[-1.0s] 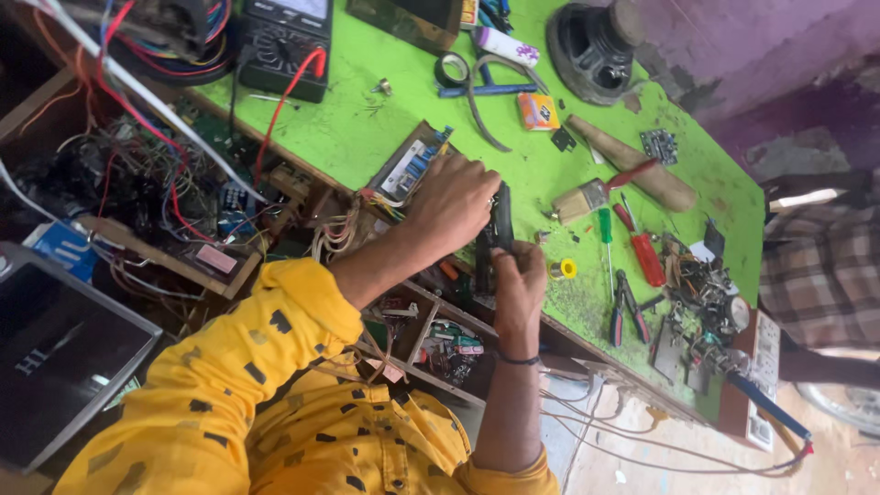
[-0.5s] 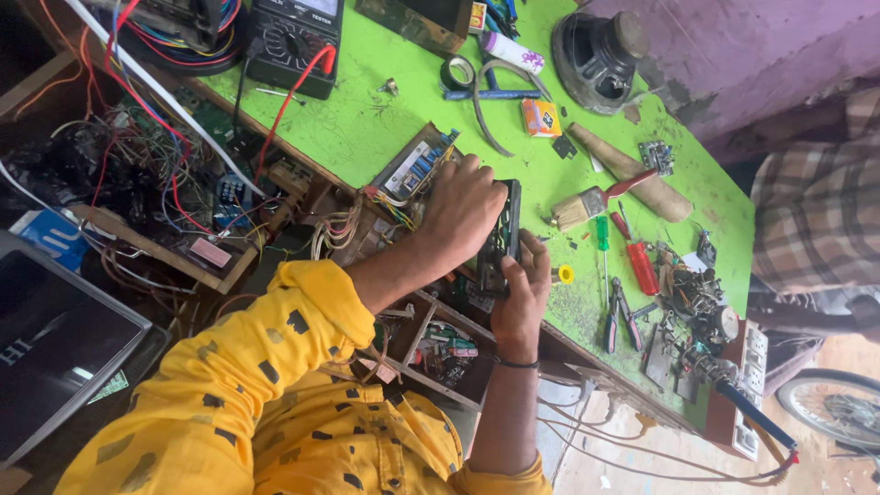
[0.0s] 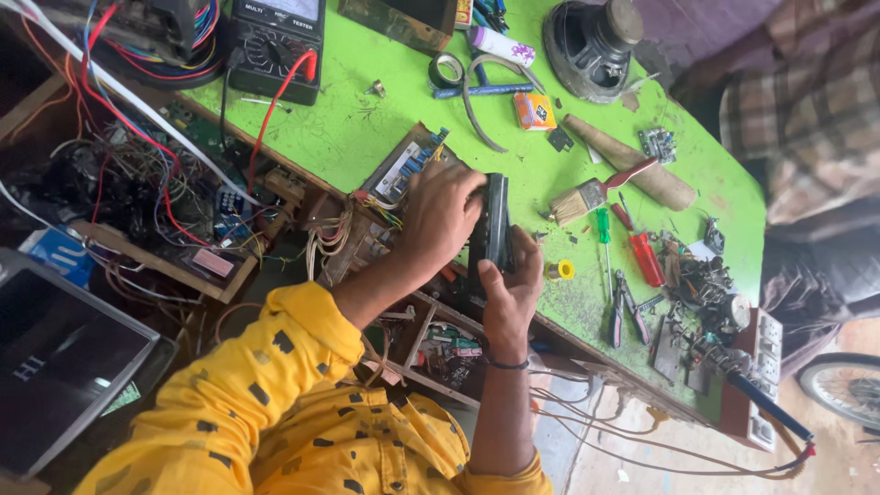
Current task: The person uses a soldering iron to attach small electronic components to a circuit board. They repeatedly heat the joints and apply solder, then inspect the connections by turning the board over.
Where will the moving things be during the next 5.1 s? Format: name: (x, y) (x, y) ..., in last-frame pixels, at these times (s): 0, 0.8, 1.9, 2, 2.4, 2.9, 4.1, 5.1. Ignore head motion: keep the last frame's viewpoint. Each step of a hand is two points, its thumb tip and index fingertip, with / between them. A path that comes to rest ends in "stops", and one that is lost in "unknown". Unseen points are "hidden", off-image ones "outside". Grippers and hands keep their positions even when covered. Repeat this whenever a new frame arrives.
black plastic stereo faceplate with circuit board: (491, 234) (432, 235) (429, 243) (429, 243) (430, 243) (460, 250) (477, 255) (476, 253)
left hand: (480, 197)/(481, 183) (441, 210)/(433, 177) (452, 204)/(448, 189) (453, 206)/(448, 189) (452, 205)/(451, 190) (458, 218)/(471, 185) (487, 216)/(491, 187) (485, 211)/(496, 185)
right hand: (482, 262)/(517, 227) (435, 259)/(466, 234) (449, 230)/(460, 219) (450, 229)/(457, 219) (450, 226)/(461, 219) (487, 204)/(480, 200) (492, 205)/(492, 193) (502, 206)/(500, 201)

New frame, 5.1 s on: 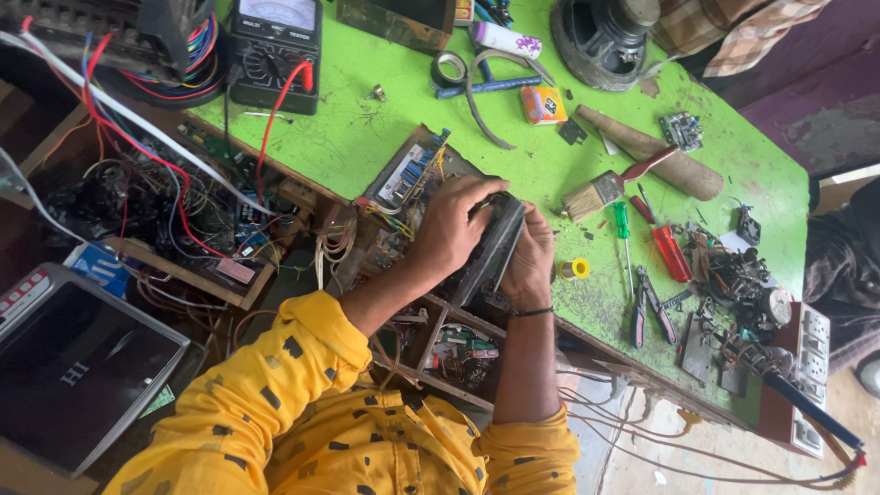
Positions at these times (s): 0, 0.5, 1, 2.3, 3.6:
black plastic stereo faceplate with circuit board: (488, 252) (482, 257) (483, 254) (484, 251) (462, 237)
left hand: (496, 209)/(506, 181) (504, 211)/(502, 192) (495, 220)/(513, 189) (501, 272)/(475, 219) (457, 246)/(458, 196)
right hand: (514, 202)/(511, 197) (507, 204)/(503, 202) (509, 211)/(500, 200) (514, 215)/(510, 217) (436, 284)/(471, 259)

